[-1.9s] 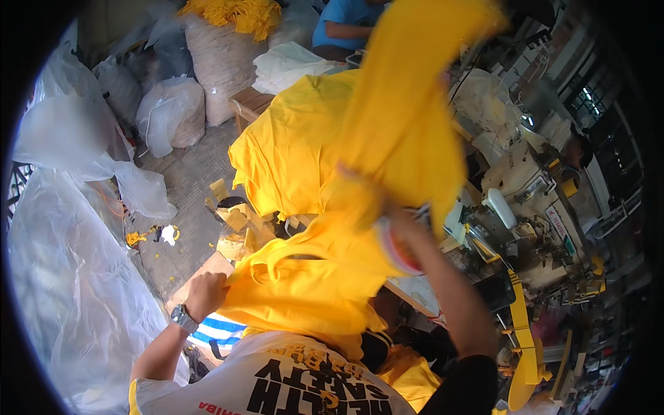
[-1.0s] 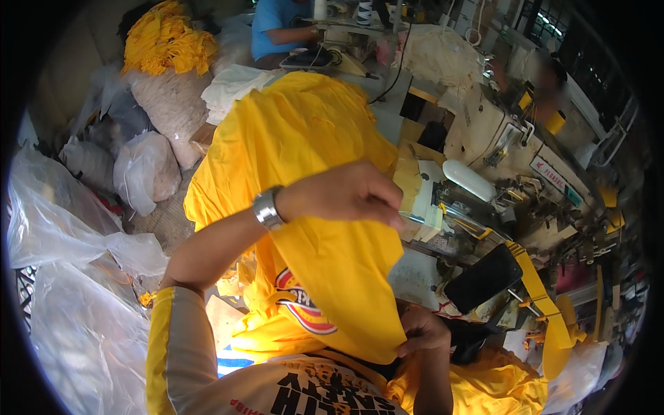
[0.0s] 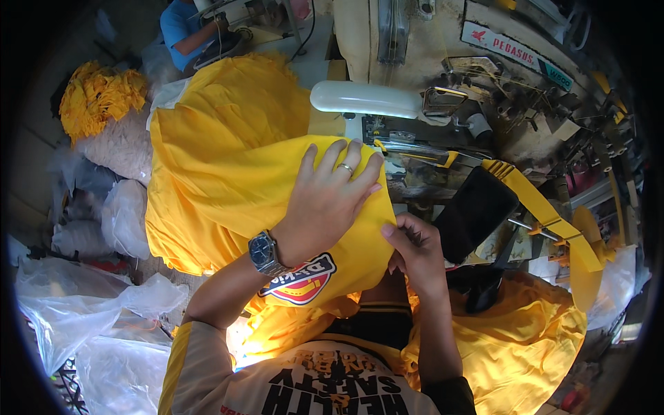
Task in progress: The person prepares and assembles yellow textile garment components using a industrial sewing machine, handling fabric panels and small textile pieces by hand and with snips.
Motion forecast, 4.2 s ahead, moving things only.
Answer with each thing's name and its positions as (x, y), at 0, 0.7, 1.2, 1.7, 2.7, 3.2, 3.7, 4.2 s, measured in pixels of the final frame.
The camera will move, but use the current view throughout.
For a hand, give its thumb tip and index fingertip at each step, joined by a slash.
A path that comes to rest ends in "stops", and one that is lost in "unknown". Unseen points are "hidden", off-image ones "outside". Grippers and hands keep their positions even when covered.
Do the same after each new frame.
yellow sleeveless shirt with Dickies logo: (285, 207) (302, 208) (282, 188) (266, 209) (284, 192) (295, 212) (290, 213) (287, 192)
red-handled thread snips: (412, 238) (400, 223) (406, 225) (402, 230) (410, 218) (406, 222) (405, 223) (395, 227)
left hand: (373, 187)/(375, 156) (268, 257)/(262, 250) (221, 114)/(221, 106) (181, 197)/(174, 191) (325, 229)/(319, 219) (268, 265)/(268, 245) (244, 258)/(243, 249) (243, 252)/(205, 242)
right hand: (386, 224)/(381, 234) (375, 215)/(369, 221) (379, 223)/(379, 226) (372, 229)/(374, 225) (380, 218)/(383, 216) (376, 215)/(376, 213) (378, 215)/(377, 216) (371, 218)/(371, 224)

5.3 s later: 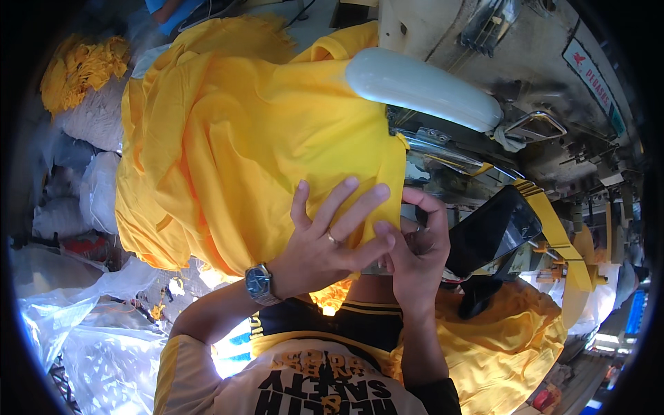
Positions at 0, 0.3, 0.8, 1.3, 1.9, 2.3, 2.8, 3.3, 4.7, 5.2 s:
yellow sleeveless shirt with Dickies logo: (280, 161) (258, 157) (252, 159) (251, 146) (237, 203) (214, 218) (187, 177) (214, 178) hidden (461, 396)
red-handled thread snips: (418, 230) (421, 221) (407, 208) (379, 242) hidden hidden hidden hidden hidden hidden
left hand: (373, 246)/(379, 236) (340, 204)/(367, 201) (358, 148)/(379, 148) (351, 106)/(355, 89) (337, 248)/(338, 229) (89, 289)/(89, 270) (174, 49)/outside (175, 264)/(176, 259) unknown
right hand: (382, 221)/(401, 196) (392, 203)/(409, 184) (386, 184)/(399, 152) (356, 238)/(371, 220) (361, 142)/(370, 132) (249, 244)/(263, 210) (360, 278)/(363, 274) (319, 243)/(332, 233) unknown

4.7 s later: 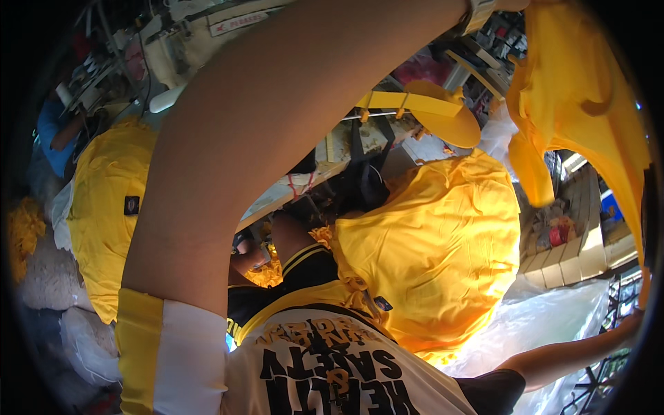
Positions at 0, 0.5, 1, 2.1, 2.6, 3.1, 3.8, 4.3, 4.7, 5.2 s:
yellow sleeveless shirt with Dickies logo: (581, 104) (400, 209) stops
yellow sleeveless shirt with Dickies logo: (104, 213) (104, 213) (104, 213) (108, 243) (115, 235) (124, 243) (131, 216) (121, 209) (135, 232) (173, 252)
red-handled thread snips: hidden hidden hidden hidden (196, 203) hidden hidden hidden (186, 224) (280, 208)
small yellow fabric scrap: hidden hidden hidden hidden hidden hidden (218, 202) (226, 221) hidden hidden

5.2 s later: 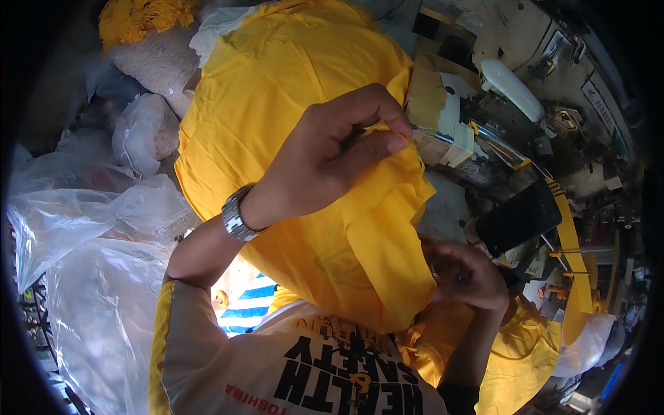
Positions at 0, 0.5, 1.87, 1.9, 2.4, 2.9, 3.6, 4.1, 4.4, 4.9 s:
yellow sleeveless shirt with Dickies logo: (332, 223) (348, 215) (273, 135) (297, 137) (365, 188) (401, 197) (400, 157) (381, 148) (391, 138) (402, 153)
red-handled thread snips: (460, 276) (451, 189) (404, 181) (421, 187) (439, 251) (473, 259) (463, 208) (462, 185) (457, 202) (459, 203)
left hand: (393, 145)/(401, 135) (409, 189)/(409, 166) outside outside (419, 138)/(445, 129) (433, 137)/(460, 117) (425, 64)/(425, 51) (348, 65)/(372, 45) (428, 156)/(451, 148) (447, 113)/(451, 110)
right hand: (424, 280)/(421, 241) (412, 176)/(411, 175) (355, 185)/(361, 175) (371, 178)/(375, 175) (415, 243)/(408, 246) (449, 246)/(436, 245) (434, 201)/(432, 187) (437, 175)/(434, 170) (437, 182)/(432, 188) (438, 183)/(434, 187)

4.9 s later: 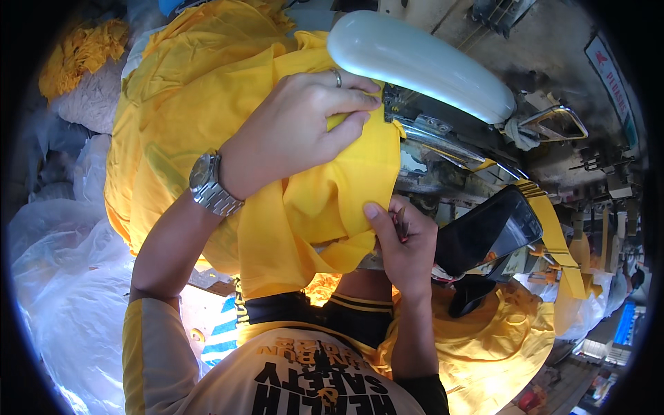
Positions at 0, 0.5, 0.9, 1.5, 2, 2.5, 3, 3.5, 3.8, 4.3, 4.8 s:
yellow sleeveless shirt with Dickies logo: (306, 187) (289, 179) (270, 194) (292, 203) (287, 191) (303, 222) (293, 193) (280, 170) (283, 232) (271, 196) (304, 198)
red-handled thread snips: (400, 225) (409, 208) (415, 209) (428, 208) (395, 225) (402, 227) (395, 225) (426, 187) (414, 198) (373, 248) (411, 277)
left hand: (361, 115)/(370, 108) (335, 63)/(332, 38) (285, 354)/(287, 351) (336, 84)/(334, 66) (355, 160)/(370, 146) (346, 145)/(366, 132) (354, 78)/(355, 63) (225, 128)/(229, 116) outside/(284, 411) (181, 225)/(178, 207) (233, 236)/(226, 194)
right hand: (369, 206)/(366, 209) (380, 187)/(376, 195) (365, 204)/(371, 207) (380, 196)/(382, 181) (365, 196)/(385, 176) (365, 206)/(366, 208) (367, 205)/(364, 211) (394, 175)/(388, 184) (378, 193)/(377, 199) (341, 242)/(338, 243) (373, 266)/(373, 269)

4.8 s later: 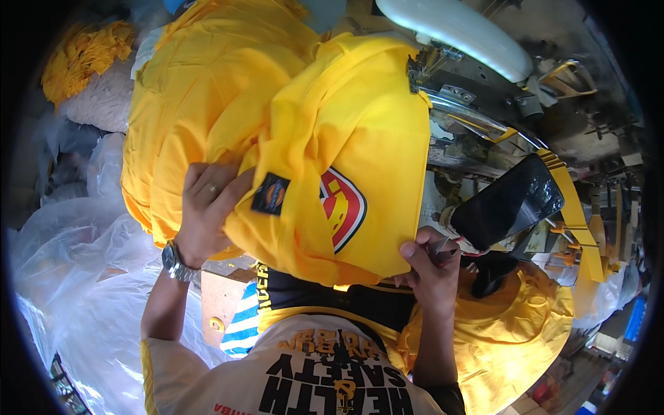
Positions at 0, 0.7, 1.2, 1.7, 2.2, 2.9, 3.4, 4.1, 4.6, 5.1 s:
yellow sleeveless shirt with Dickies logo: (332, 171) (300, 152) (278, 117) (261, 122) (320, 92) (315, 103) (316, 92) (291, 81) (268, 94) (240, 145)
red-handled thread snips: (439, 250) (439, 216) (436, 189) (441, 179) (453, 177) (446, 193) (447, 180) (411, 178) (395, 185) hidden
left hand: (258, 212)/(252, 168) (192, 180)/(160, 158) (157, 158)/(124, 140) (135, 156)/(102, 138) (361, 127)/(371, 108) (371, 164)/(381, 154) (373, 165)/(403, 143) (384, 107)/(398, 100) (359, 78)/(377, 63) (337, 161)/(348, 147)
right hand: (402, 239)/(401, 243) (400, 204)/(398, 206) (401, 174)/(398, 184) (401, 168)/(404, 173) (419, 169)/(418, 170) (404, 181)/(406, 179) (413, 152)/(431, 146) (394, 158)/(409, 113) (363, 187)/(390, 105) (410, 114)/(429, 113)

